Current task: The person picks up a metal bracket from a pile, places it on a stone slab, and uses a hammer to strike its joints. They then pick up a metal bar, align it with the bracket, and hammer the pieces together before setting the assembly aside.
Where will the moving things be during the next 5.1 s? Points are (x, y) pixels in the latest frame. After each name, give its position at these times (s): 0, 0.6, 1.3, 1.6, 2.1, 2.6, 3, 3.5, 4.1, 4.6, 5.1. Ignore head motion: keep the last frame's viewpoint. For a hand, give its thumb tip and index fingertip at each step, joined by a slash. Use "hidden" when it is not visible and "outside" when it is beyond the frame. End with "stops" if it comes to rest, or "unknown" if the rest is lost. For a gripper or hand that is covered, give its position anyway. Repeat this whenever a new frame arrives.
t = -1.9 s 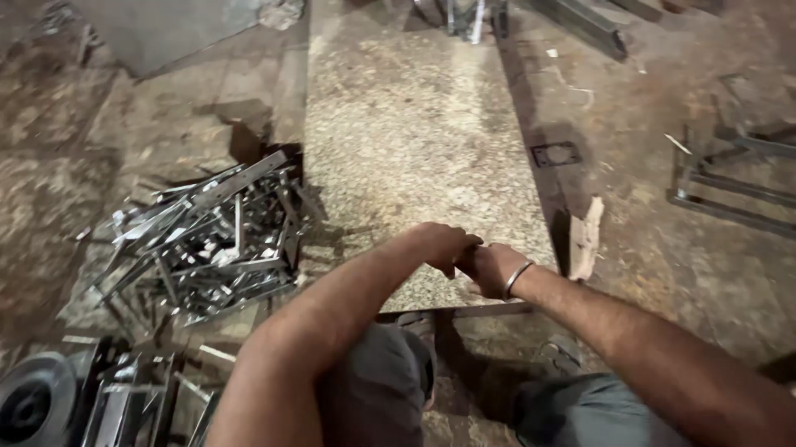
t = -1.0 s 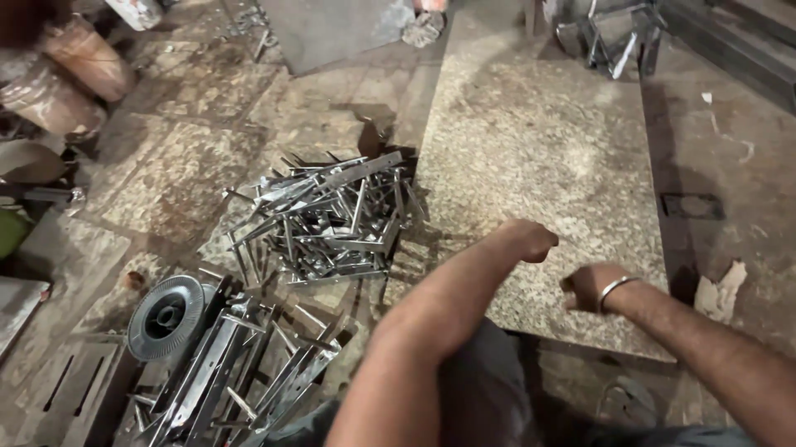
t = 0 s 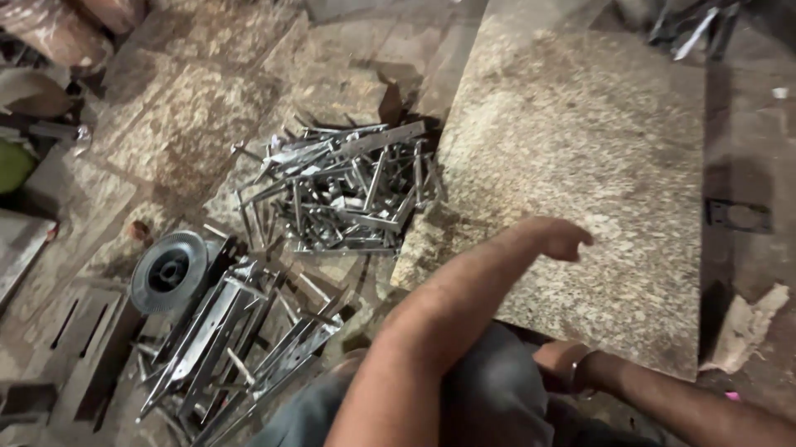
U-shaped metal bracket with two rods: (289, 360) (289, 360) (277, 345) (290, 334) (413, 199) (529, 224) (569, 253) (575, 235) (580, 225) stops
left hand: (574, 255)/(595, 238) (441, 289)/(440, 283) (319, 327)/(301, 337) (309, 312)/(324, 325) (360, 218)/(395, 218) (530, 293)/(505, 299) (503, 286)/(509, 284) (491, 250)/(496, 265) (513, 265)/(507, 263) (501, 297)/(504, 275) (501, 301)/(505, 279)
right hand: (534, 386)/(529, 379) (541, 384)/(540, 370) (598, 398)/(598, 401) (596, 382)/(601, 384) (589, 341)/(585, 344) (623, 277)/(603, 290) (634, 315)/(638, 315) (641, 282)/(647, 280) (650, 307)/(652, 292) (641, 347)/(635, 305) (644, 347)/(638, 307)

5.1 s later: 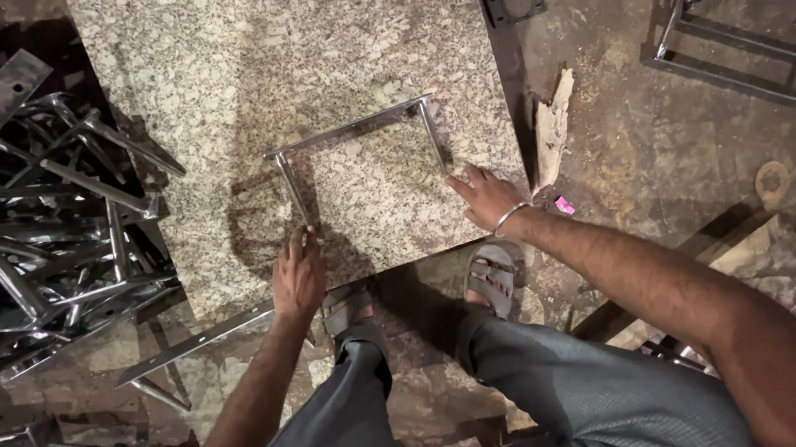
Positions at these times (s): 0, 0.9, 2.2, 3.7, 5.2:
U-shaped metal bracket with two rods: (351, 128) (351, 128) (342, 130) (326, 135) hidden
left hand: (321, 257)/(308, 228) (321, 255)/(314, 231) (322, 251)/(314, 231) (291, 232)/(283, 228) (339, 160)/(339, 107)
right hand: (467, 215)/(447, 176) (467, 214)/(449, 174) (468, 216)/(447, 173) (461, 217)/(436, 178) (368, 173)/(340, 113)

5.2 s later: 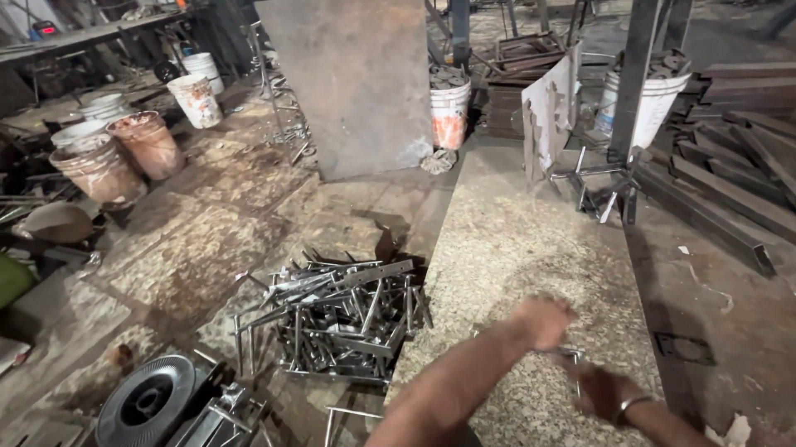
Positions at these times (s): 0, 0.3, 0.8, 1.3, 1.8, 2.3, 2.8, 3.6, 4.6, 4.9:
U-shaped metal bracket with two rods: (547, 350) (547, 350) (547, 350) (547, 350) (547, 350) (547, 350) (547, 350) (547, 350) (547, 350) (530, 351)
left hand: (560, 345)/(569, 322) (543, 391)/(557, 375) (518, 389)/(542, 369) (546, 393)/(581, 376) (548, 402)/(581, 390) (562, 400)/(594, 405) (552, 422)/(580, 420) (550, 421)/(579, 423) (486, 402)/(481, 376) (483, 413)/(476, 383)
right hand: (569, 385)/(562, 339) (562, 406)/(567, 372) (518, 381)/(525, 320) (544, 377)/(553, 321) (551, 387)/(545, 333) (563, 394)/(553, 342) (568, 398)/(549, 351) (562, 408)/(540, 358) outside/(626, 425) outside/(599, 409)

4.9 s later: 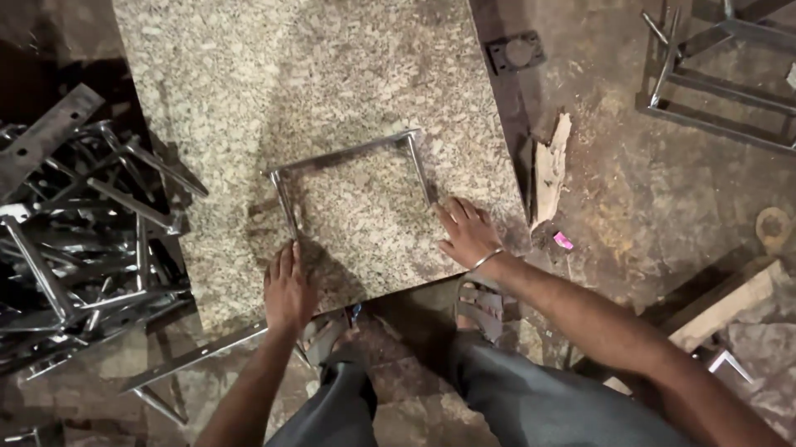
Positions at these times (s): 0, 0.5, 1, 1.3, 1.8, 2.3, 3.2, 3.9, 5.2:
U-shaped metal bracket with two rods: (345, 154) (350, 156) (340, 152) (337, 151) (342, 145) (363, 150) (318, 111) (318, 111) (325, 108)
left hand: (316, 272)/(293, 243) (316, 273)/(297, 244) (310, 268)/(298, 241) (308, 267)/(297, 239) (302, 235)/(300, 214) unknown
right hand: (438, 246)/(436, 205) (450, 243)/(431, 198) (442, 240)/(436, 196) (445, 240)/(437, 196) (445, 212)/(430, 172) (445, 205)/(430, 176) (460, 168)/(459, 141) (479, 115)/(491, 102) outside

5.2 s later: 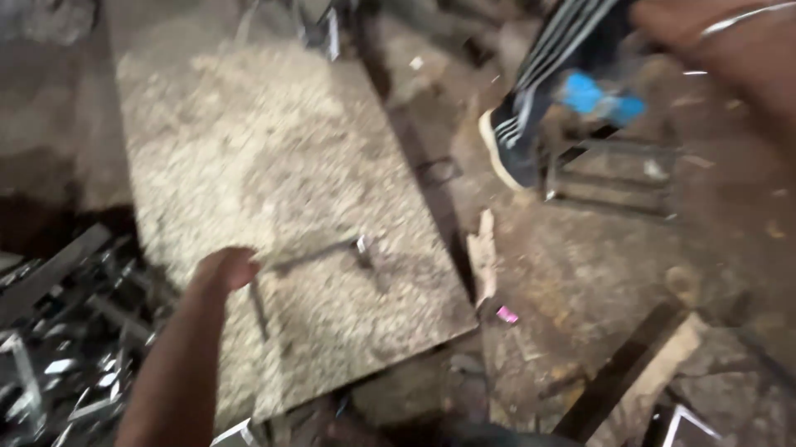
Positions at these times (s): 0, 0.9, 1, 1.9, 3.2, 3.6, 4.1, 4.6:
U-shaped metal bracket with two rods: (311, 256) (344, 287) (380, 285) (487, 322) (327, 265) (321, 247) (311, 247) (309, 245)
blue-headed hammer with metal handle: (609, 84) (537, 415) (533, 418) (560, 313) (496, 324) stops
left hand: (255, 271)/(248, 261) (326, 318)/(320, 316) (361, 318)/(357, 317) (481, 337)/(466, 346) (308, 288)/(294, 296) (282, 273)/(281, 255) (281, 350)/(278, 320) (285, 349)/(280, 326)
right hand: (655, 67)/(645, 46) (520, 446)/(525, 446) outside (553, 328)/(553, 332) (455, 310)/(457, 285) (391, 290)/(384, 261) (398, 296)/(392, 267) (394, 295)/(388, 268)

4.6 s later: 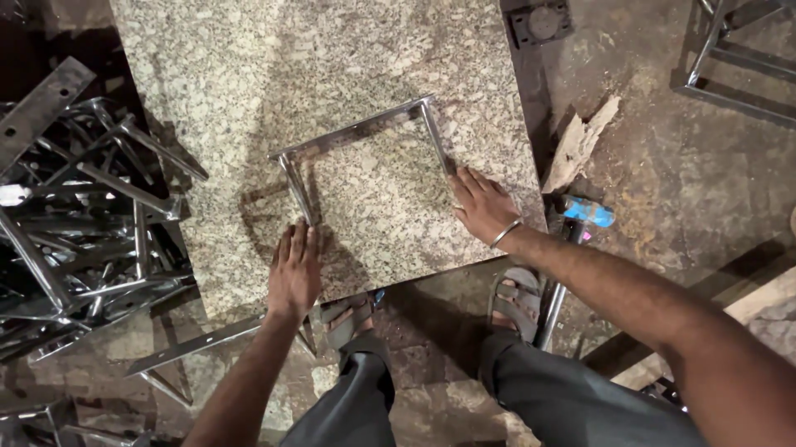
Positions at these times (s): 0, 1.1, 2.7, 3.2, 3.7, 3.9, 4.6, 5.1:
U-shaped metal bracket with two rods: (353, 130) (400, 239) (395, 207) (699, 239) hidden hidden hidden hidden
U-shaped metal bracket with two rods: (205, 341) (205, 341) (205, 341) (210, 333) (212, 327) (213, 326) (102, 382) (290, 235)
left hand: (317, 256)/(311, 227) (302, 194)/(293, 201) (325, 221)/(311, 218) (272, 261)/(258, 246) unknown
right hand: (453, 212)/(452, 177) (446, 138)/(456, 138) (473, 218)/(475, 206) outside outside (612, 210)/(618, 176) (401, 283)/(388, 252) (410, 224)/(410, 232)

